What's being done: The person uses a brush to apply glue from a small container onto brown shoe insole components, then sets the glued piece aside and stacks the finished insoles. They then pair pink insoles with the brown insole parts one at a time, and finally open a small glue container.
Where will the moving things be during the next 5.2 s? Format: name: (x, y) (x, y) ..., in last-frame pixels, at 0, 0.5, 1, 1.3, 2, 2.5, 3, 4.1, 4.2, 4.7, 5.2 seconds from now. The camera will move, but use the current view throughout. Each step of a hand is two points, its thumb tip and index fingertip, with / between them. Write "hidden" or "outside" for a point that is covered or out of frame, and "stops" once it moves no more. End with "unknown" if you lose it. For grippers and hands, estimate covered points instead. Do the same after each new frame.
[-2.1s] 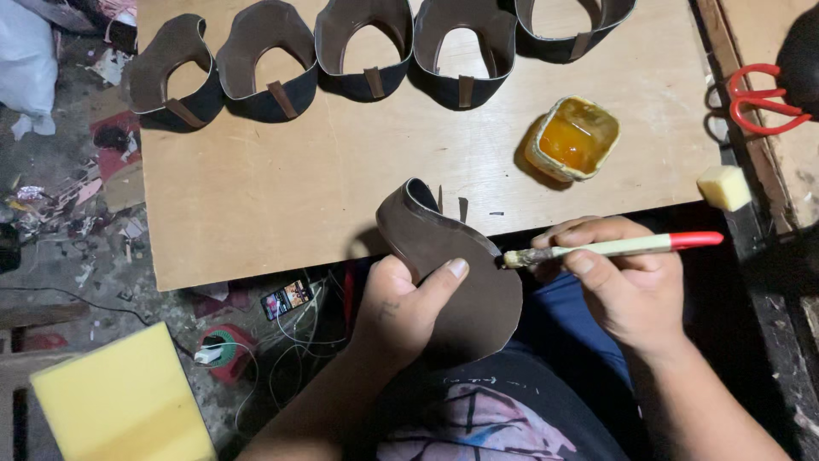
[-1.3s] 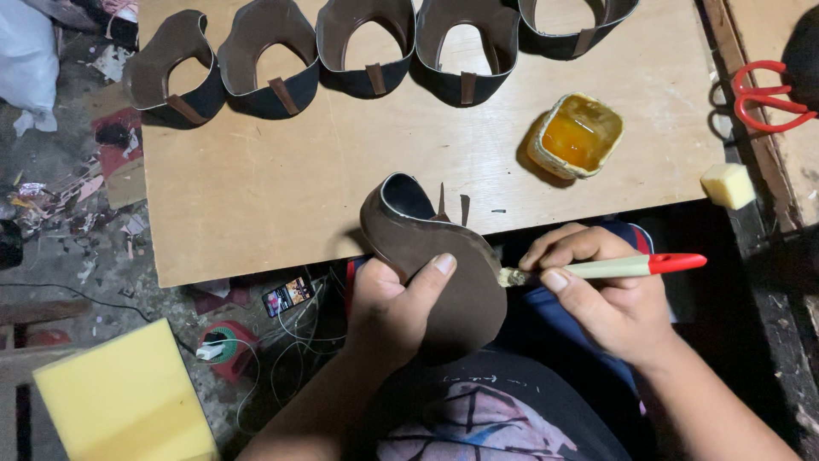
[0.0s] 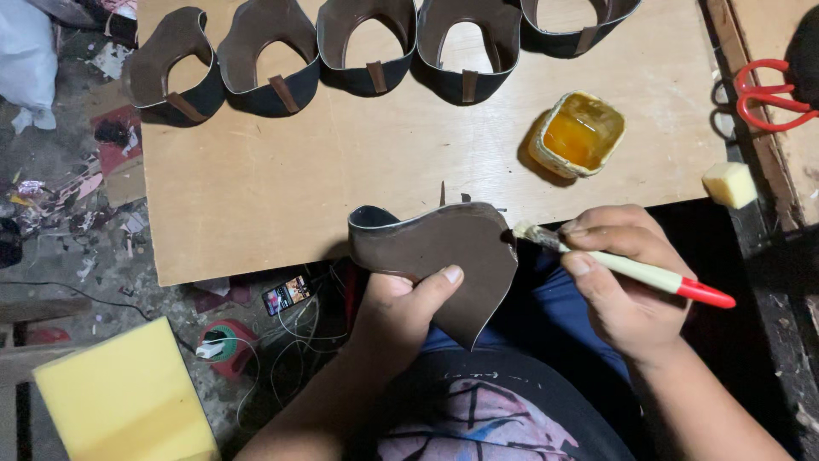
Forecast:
brown and black shoe upper: (445, 254) (443, 258) (445, 262) (423, 232) (437, 243) (447, 252) (438, 248) (424, 221) (419, 219) (433, 222) (417, 214)
red-tipped glue brush: (624, 266) (607, 275) (604, 277) (644, 189) (625, 200) (604, 243) (607, 277) (580, 264) (579, 269) (591, 270) (641, 184)
left hand: (452, 274)/(469, 242) (454, 273)/(466, 241) (456, 283)/(470, 250) (448, 269)/(475, 255) (456, 277)/(473, 264) (465, 292)/(486, 267) (462, 283)/(480, 261) (463, 265)/(477, 259) (458, 264)/(471, 256) (469, 279)/(484, 261) (466, 295)/(455, 218)
right hand: (573, 262)/(580, 246) (554, 266)/(558, 253) (553, 264)/(561, 252) (599, 186)/(614, 171) (588, 199)/(584, 194) (572, 251)/(569, 236) (558, 273)/(557, 265) (577, 272)/(554, 249) (574, 273)/(551, 251) (566, 268)/(552, 249) (608, 188)/(608, 176)

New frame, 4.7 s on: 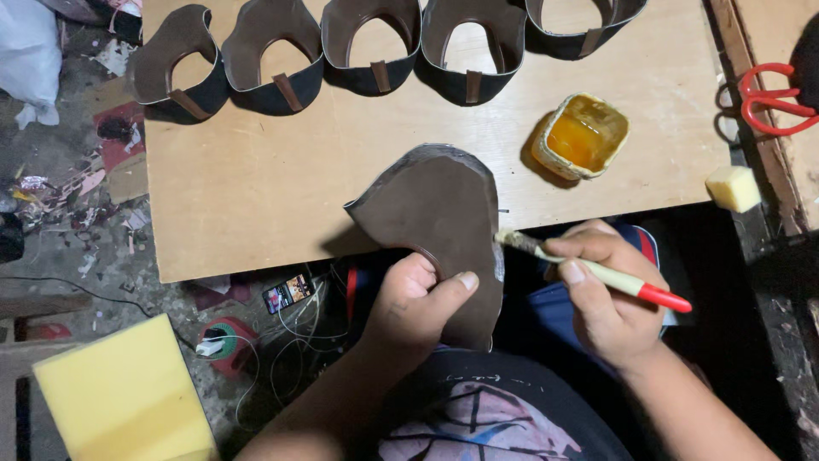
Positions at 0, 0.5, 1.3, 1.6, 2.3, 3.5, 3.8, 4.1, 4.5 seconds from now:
brown and black shoe upper: (435, 222) (420, 214) (417, 207) (416, 206) (413, 198) (433, 213) (418, 214) (415, 214) (447, 237)
red-tipped glue brush: (594, 271) (644, 187) (598, 243) (598, 259) (603, 270) (593, 275) (602, 278) (598, 294) (581, 285)
left hand: (470, 279)/(486, 262) (468, 295)/(457, 218) (463, 260)/(477, 256) (463, 266)/(478, 258) (458, 259)/(477, 245) (472, 282)/(489, 253) (452, 252)/(465, 232) (444, 248)/(455, 227) (461, 261)/(477, 247)
right hand: (569, 269)/(554, 250) (611, 191)/(612, 179) (569, 250)/(566, 232) (559, 263)/(559, 247) (565, 278)/(563, 262) (549, 276)/(549, 265) (562, 285)/(558, 267) (551, 293)/(550, 282) (537, 282)/(537, 269)

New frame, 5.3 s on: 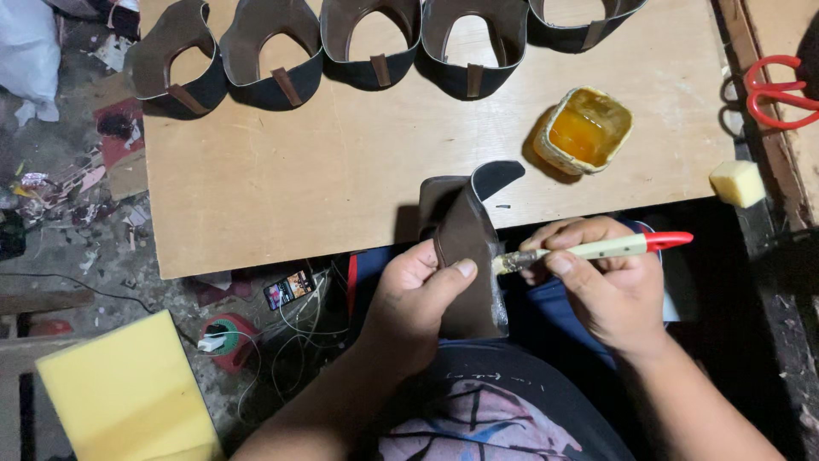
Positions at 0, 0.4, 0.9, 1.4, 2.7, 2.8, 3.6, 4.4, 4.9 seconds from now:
brown and black shoe upper: (466, 243) (446, 228) (466, 219) (487, 227) (519, 228) (525, 230) (521, 254) (720, 62) (701, 19)
red-tipped glue brush: (594, 251) (609, 285) (643, 154) stops
left hand: (466, 268)/(487, 252) (456, 257)/(472, 228) (479, 290)/(472, 290) (486, 291)/(490, 271) (434, 274)/(439, 251) (435, 250)/(434, 236) (443, 255)/(440, 228) (431, 261)/(411, 217) (377, 297)/(372, 278)
right hand: (559, 263)/(557, 245) (566, 289)/(568, 280) (655, 122)/(631, 136) (559, 227)/(560, 174) (612, 218)/(637, 156) (611, 235)/(672, 160) (586, 288)/(670, 227) (801, 74)/outside unknown

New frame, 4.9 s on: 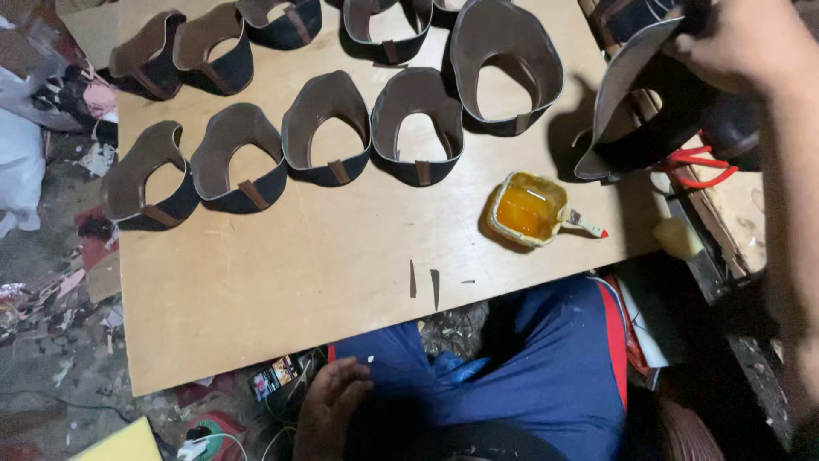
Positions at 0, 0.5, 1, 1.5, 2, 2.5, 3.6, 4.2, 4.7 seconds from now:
brown and black shoe upper: (612, 113) (594, 88) stops
bundle of brown insoles: (691, 435) (691, 435) (691, 435) (691, 435) (691, 435) (691, 435) (691, 435) (691, 435) outside
left hand: (361, 380)/(355, 359) (358, 357)/(332, 327) (383, 320)/(338, 275) (352, 298)/(348, 268) (358, 314)/(350, 317) (352, 313)/(338, 305) (440, 417)/(482, 389) (383, 371)/(385, 329) (413, 377)/(420, 351)

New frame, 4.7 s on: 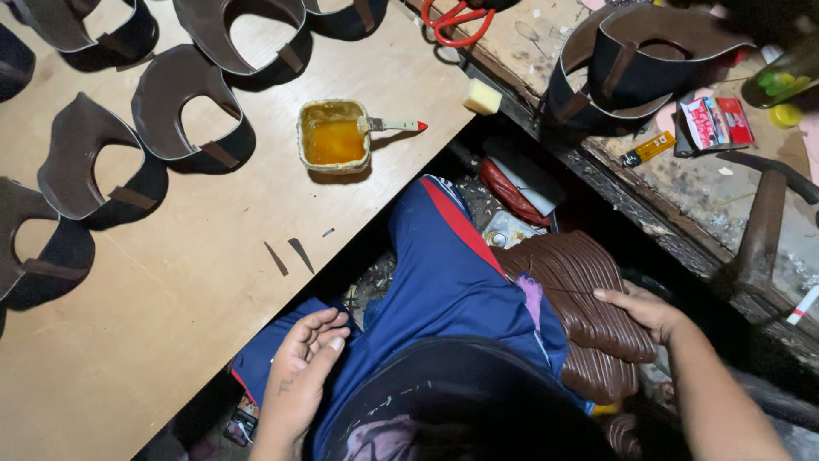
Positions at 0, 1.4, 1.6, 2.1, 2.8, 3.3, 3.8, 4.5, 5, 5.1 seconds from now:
bundle of brown insoles: (576, 305) (569, 282) (567, 268) (539, 240) (214, 312) (224, 306) (229, 294) (255, 279) stops
pink insoles: hidden hidden hidden hidden hidden hidden hidden (154, 371) (143, 366) (134, 375)
left hand: (338, 341)/(336, 316) (328, 331)/(340, 316) (358, 326)/(369, 309) (448, 370)/(427, 270) (157, 383)/(192, 327) (219, 337)/(171, 325) (171, 339)/(177, 338) (120, 344)/(80, 355) (179, 332)/(112, 332) (153, 346)/(100, 335)
right hand: (583, 284)/(584, 278) (617, 277)/(623, 261) (623, 270)/(633, 242) (639, 243)/(653, 205) (268, 226)/(279, 242) (274, 241)/(263, 194) (263, 365)/(220, 321) (270, 356)/(231, 310) (271, 359)/(223, 300) (274, 367)/(224, 314)

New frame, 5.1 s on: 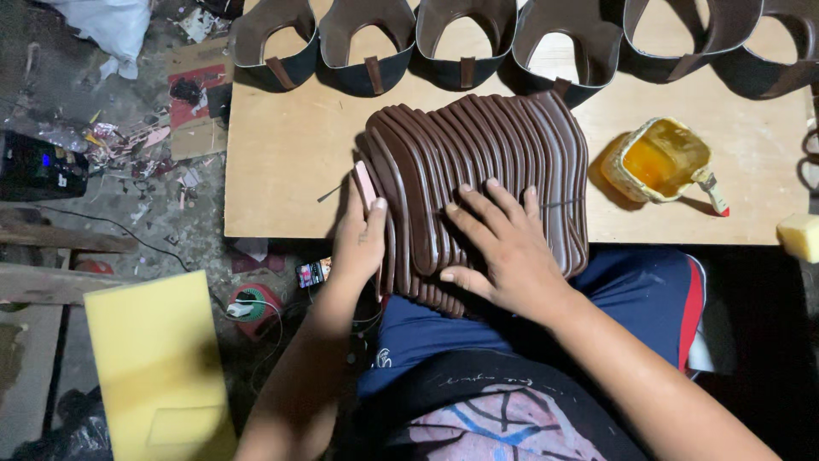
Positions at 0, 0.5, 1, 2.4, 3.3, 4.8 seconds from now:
bundle of brown insoles: (473, 202) (478, 201) (479, 201) (449, 193) (485, 201) (493, 199)
pink insoles: (366, 192) (344, 189) (346, 209) (328, 181) (319, 176) (325, 182)
left hand: (384, 184)/(358, 144) (330, 130)/(312, 130) (357, 208)/(318, 173) (527, 302)/(535, 230) (325, 173)/(326, 172) (372, 187)/(333, 171)
right hand: (441, 277)/(448, 208) (456, 285)/(459, 228) (579, 243)/(615, 212) (543, 223)/(541, 194) (553, 216)/(545, 191) (433, 274)/(401, 236)

